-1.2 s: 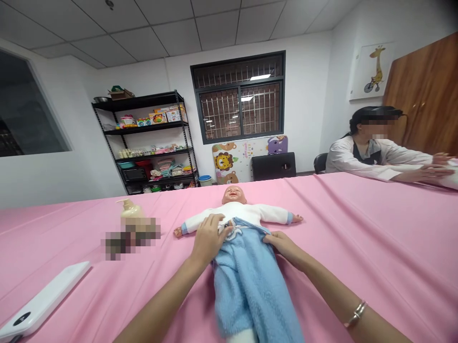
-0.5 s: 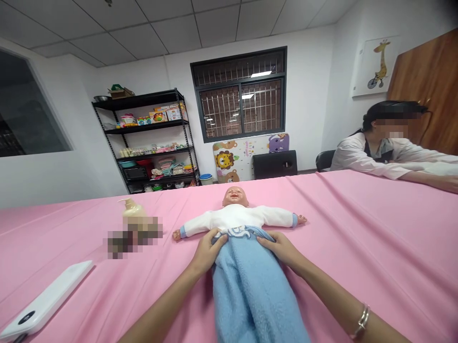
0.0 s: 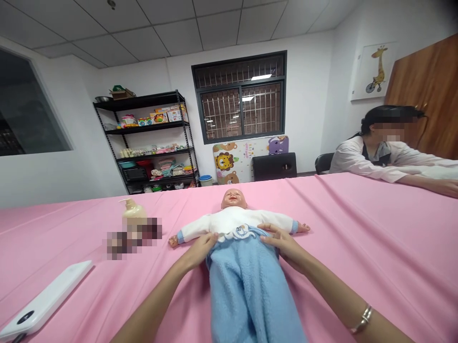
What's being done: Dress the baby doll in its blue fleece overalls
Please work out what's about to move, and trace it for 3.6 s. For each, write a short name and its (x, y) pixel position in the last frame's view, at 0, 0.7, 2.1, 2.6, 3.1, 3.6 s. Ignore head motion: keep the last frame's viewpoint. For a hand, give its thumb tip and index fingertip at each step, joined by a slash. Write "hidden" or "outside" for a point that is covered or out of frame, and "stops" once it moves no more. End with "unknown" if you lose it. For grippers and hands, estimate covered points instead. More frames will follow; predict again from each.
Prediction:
blue fleece overalls: (247, 283) (251, 282) (249, 271) (247, 275) stops
left hand: (218, 232)/(221, 244) (221, 257)/(221, 255) (222, 232)/(224, 226) (220, 230)/(223, 229) (217, 230)/(221, 230) (222, 232)/(218, 233)
right hand: (261, 238)/(259, 228) (262, 237)/(263, 241) (261, 230)/(263, 226) (258, 239)/(252, 236) (263, 238)/(257, 232) (264, 233)/(260, 222)

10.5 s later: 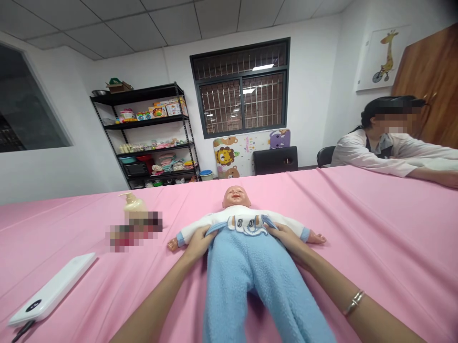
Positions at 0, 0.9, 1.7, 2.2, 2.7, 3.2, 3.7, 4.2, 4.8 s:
blue fleece overalls: (250, 269) (252, 268) (251, 265) (243, 275) (239, 283) (249, 272) (246, 272) (241, 273) (245, 270)
left hand: (219, 229)/(222, 231) (223, 228)/(225, 225) (217, 230)/(219, 234) (220, 231)/(224, 221) (224, 232)/(222, 216) (219, 231)/(209, 212) (218, 231)/(216, 215) (212, 229)/(213, 223) (182, 226)/(178, 221)
right hand: (264, 224)/(260, 228) (274, 244)/(261, 230) (267, 209)/(269, 209) (201, 217)/(197, 206) unknown

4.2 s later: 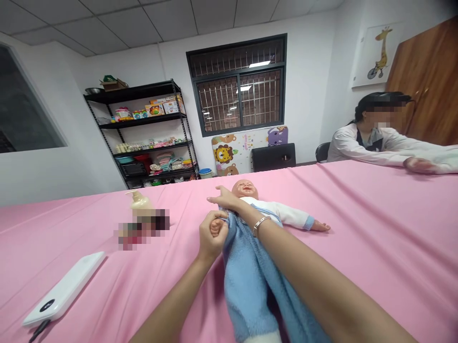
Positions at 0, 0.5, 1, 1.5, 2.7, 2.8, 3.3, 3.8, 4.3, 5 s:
blue fleece overalls: (254, 264) (257, 261) (260, 259) (258, 260) (257, 256) (255, 256) (257, 258) (268, 255) (267, 258) (268, 262)
left hand: (223, 222)/(224, 217) (190, 222)/(185, 217) (185, 225)/(190, 218) (226, 225)/(229, 223) (229, 231)/(229, 223) (227, 232)/(228, 225) (214, 220)/(220, 215) (271, 213)/(273, 204) (271, 212)/(276, 196) (271, 215)/(271, 213)
right hand: (208, 199)/(216, 188) (229, 198)/(236, 201) (278, 222)/(282, 226) (279, 222)/(274, 230) unknown

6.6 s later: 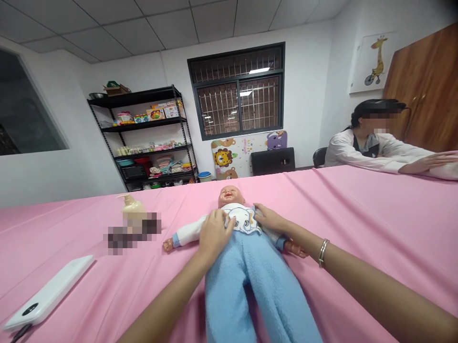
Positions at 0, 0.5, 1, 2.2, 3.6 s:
left hand: (236, 220)/(231, 221) (217, 221)/(215, 231) (214, 228)/(215, 238) (214, 228)/(214, 227) (213, 230)/(213, 229)
right hand: (253, 217)/(250, 206) (267, 221)/(255, 210) (265, 237)/(268, 242) outside (266, 235)/(260, 232)

